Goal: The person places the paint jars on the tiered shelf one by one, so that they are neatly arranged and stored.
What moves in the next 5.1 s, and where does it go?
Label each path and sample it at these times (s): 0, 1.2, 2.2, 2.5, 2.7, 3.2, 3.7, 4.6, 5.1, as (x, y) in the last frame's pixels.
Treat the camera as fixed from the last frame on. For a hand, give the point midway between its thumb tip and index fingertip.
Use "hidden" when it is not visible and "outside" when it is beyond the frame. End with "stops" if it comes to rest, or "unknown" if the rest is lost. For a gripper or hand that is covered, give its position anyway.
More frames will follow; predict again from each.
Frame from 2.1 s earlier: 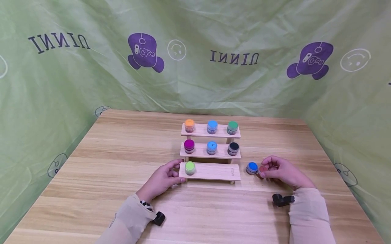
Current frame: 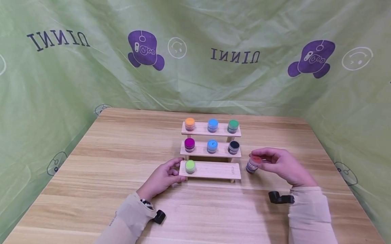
reddish-brown paint jar: (255, 161) (226, 167) (213, 169) stops
right hand: (254, 161) (226, 165) (212, 168) (211, 168) (210, 168) (211, 168) (212, 167) (227, 164) (238, 159)

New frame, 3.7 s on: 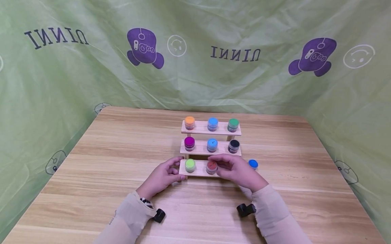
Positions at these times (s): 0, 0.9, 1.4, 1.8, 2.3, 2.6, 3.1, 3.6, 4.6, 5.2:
right hand: (212, 166) (227, 163) (239, 158) (250, 154) (257, 155) (255, 157) (253, 163) (252, 165) stops

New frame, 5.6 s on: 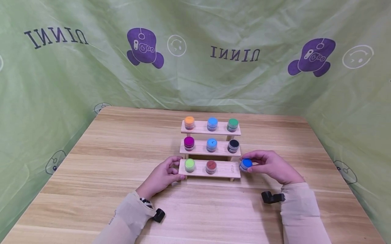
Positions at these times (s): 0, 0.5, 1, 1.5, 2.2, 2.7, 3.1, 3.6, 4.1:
dark blue paint jar: (246, 165) (241, 167) (237, 168) (234, 169) stops
right hand: (245, 165) (241, 167) (236, 168) stops

